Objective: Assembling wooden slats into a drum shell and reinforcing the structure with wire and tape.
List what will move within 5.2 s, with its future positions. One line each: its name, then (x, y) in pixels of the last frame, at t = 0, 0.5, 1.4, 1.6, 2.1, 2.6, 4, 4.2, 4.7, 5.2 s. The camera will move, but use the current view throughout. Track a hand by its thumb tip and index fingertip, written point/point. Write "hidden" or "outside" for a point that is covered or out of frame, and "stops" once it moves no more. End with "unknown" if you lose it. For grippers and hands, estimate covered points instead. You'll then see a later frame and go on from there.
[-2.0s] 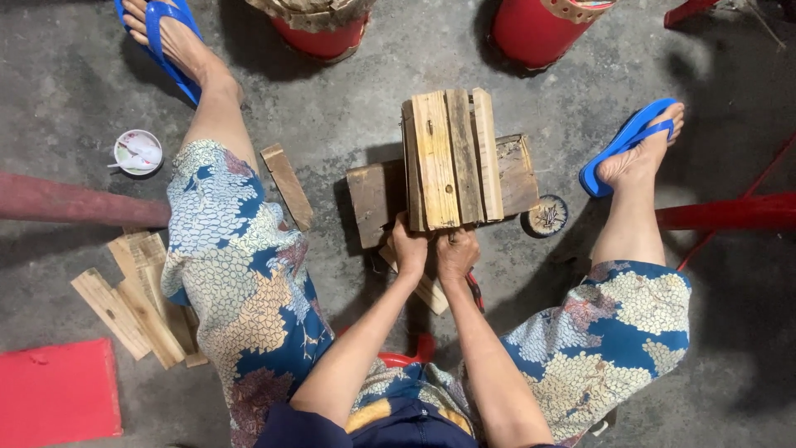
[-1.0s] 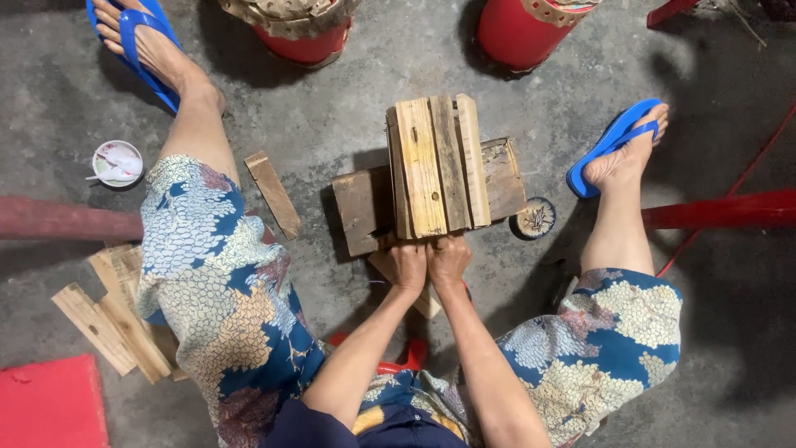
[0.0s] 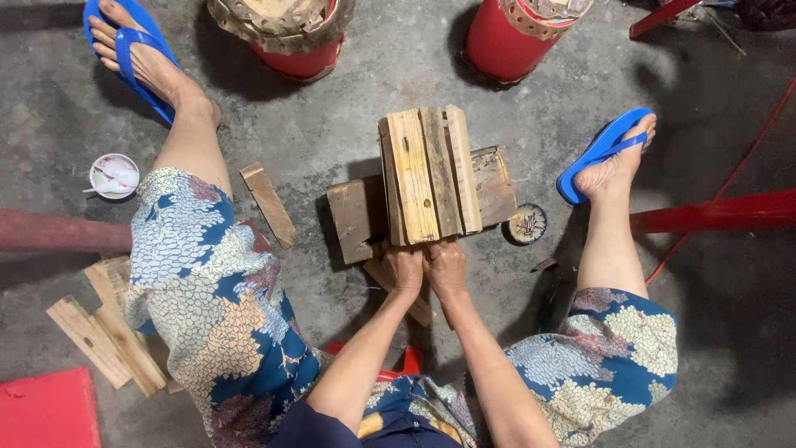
red-handled pliers: (452, 290) (446, 286) (453, 280) (450, 266) (443, 261) (449, 253) (439, 255) stops
left hand: (421, 252)/(416, 252) (418, 250)/(414, 244) (420, 247)/(415, 247) (418, 245)/(413, 243) (420, 243)/(415, 250) (418, 251)/(414, 253) (417, 242)/(408, 243) (416, 245)/(409, 243) (415, 244)/(406, 244) (413, 243)/(403, 239)
right hand: (426, 252)/(432, 256) (442, 316)/(467, 294) (452, 313)/(467, 293) (445, 296)/(462, 274) (439, 287)/(455, 264) (442, 273)/(458, 244) (436, 274)/(450, 251) stops

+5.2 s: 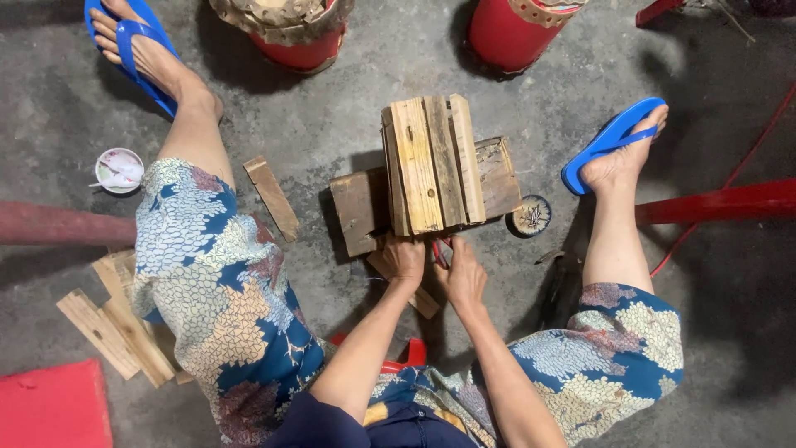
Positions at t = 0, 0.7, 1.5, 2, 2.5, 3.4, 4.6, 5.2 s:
wooden slat drum shell: (433, 165) (435, 163) (437, 165) (436, 163) (437, 164) (447, 162) (451, 155) (443, 163)
red-handled pliers: (440, 251) (441, 249) (440, 250) (436, 251) (446, 253) (473, 288) stops
left hand: (414, 238)/(405, 234) (406, 235)/(383, 195) (404, 241)/(387, 197) (405, 243)/(388, 197) (408, 240)/(388, 194) (425, 218)/(393, 187) (421, 226)/(401, 183) (412, 236)/(398, 184)
right hand: (438, 266)/(450, 245) (438, 264)/(452, 242) (436, 261)/(452, 241) (432, 267)/(450, 246) (439, 268)/(455, 252) (479, 259)/(487, 248) (470, 220)/(478, 210) (441, 236)/(446, 228)

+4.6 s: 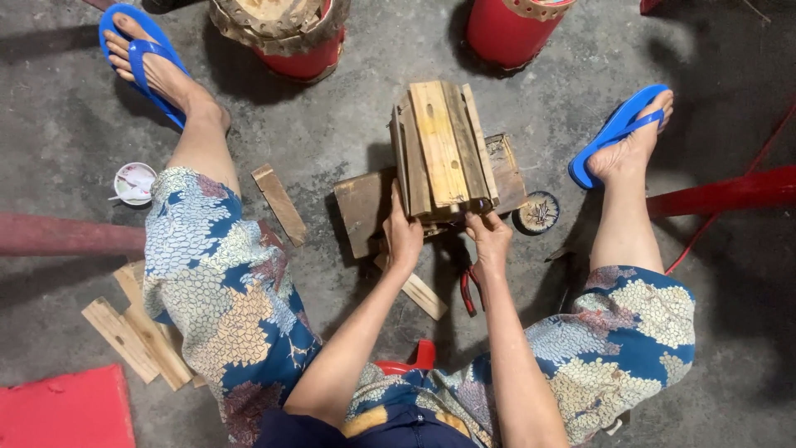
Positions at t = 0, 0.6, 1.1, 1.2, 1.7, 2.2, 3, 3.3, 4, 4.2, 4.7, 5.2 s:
wooden slat drum shell: (444, 151) (437, 159) (440, 164) (440, 167) (438, 167) (439, 166) (440, 161) (442, 161) (441, 160) (441, 162) stops
left hand: (417, 222)/(395, 180) (409, 232)/(391, 181) (408, 233)/(398, 187) (408, 234)/(398, 189) (408, 236)/(397, 188) (412, 244)/(379, 199) (406, 235)/(404, 220) (408, 234)/(405, 221) (410, 232)/(405, 220) (410, 232)/(402, 221) (417, 235)/(401, 219) (416, 241)/(407, 224)
right hand: (467, 214)/(475, 204) (442, 232)/(446, 224) (459, 242)/(458, 237) (447, 240)/(445, 234) (470, 243)/(483, 223) (470, 234)/(475, 227) (476, 239)/(476, 232) (476, 239)/(477, 231) (497, 222)/(498, 215) (529, 227)/(532, 218) (543, 206)/(542, 204) (538, 200)/(542, 201)

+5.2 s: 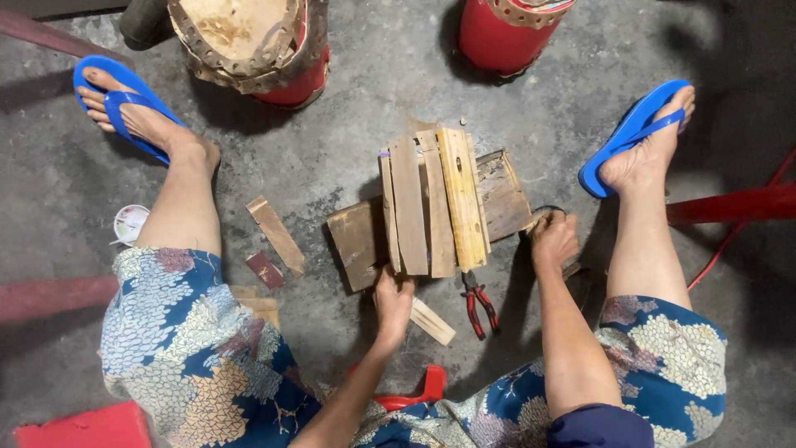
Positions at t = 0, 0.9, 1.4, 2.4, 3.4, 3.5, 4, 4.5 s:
left hand: (409, 283)/(400, 263) (406, 288)/(400, 275) (443, 307)/(452, 306) (432, 295)/(430, 284) (435, 274)/(429, 275) stops
right hand: (543, 221)/(548, 222) (538, 241)/(546, 239) (451, 303)/(447, 293) (454, 279)/(454, 277) (447, 272)/(448, 280) stops

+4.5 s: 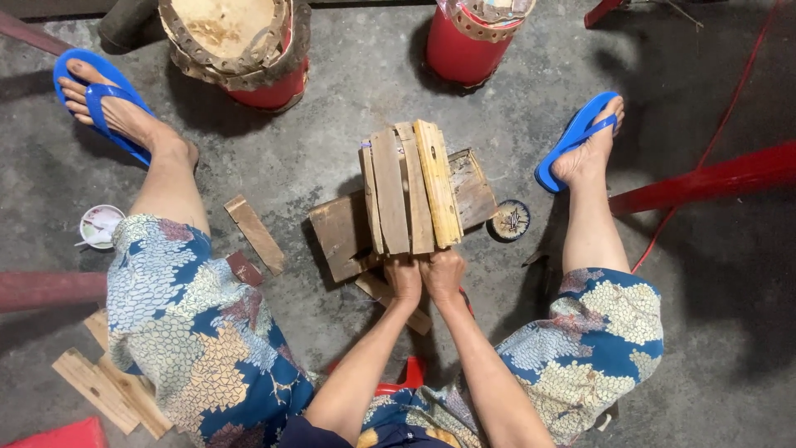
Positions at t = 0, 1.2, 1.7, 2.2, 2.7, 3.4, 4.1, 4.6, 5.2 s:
red-handled pliers: (465, 299) (448, 279) (454, 275) (446, 272) (438, 264) (435, 267) (442, 264) stops
right hand: (426, 255)/(428, 263) (439, 302)/(458, 295) (445, 300)/(463, 290) (440, 300)/(456, 279) (434, 282)/(445, 261) (430, 282)/(438, 262) (435, 277)/(445, 256) (432, 277)/(442, 257) (436, 275)/(449, 255)

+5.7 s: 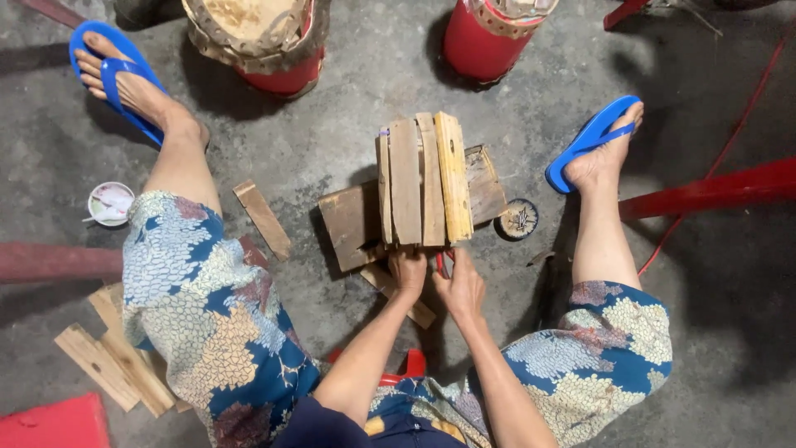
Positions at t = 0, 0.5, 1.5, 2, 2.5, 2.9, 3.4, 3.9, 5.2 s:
red-handled pliers: (443, 261) (446, 259) (445, 259) (442, 259) (449, 256) (439, 257) (444, 255) (437, 260) (464, 273)
left hand: (414, 253)/(414, 249) (415, 259)/(411, 262) (419, 269)/(418, 273) (418, 269)/(416, 275) (416, 267)/(414, 275) (411, 263)/(411, 261) (392, 246)/(370, 200) (388, 247)/(370, 202) (393, 240)/(369, 201)
right hand: (437, 274)/(449, 257) (438, 269)/(453, 256) (438, 270)/(454, 253) (433, 272)/(447, 258) (439, 265)/(456, 253) (433, 267)/(447, 258) (434, 268)/(449, 255) (429, 270)/(444, 256) (451, 298)/(466, 290)

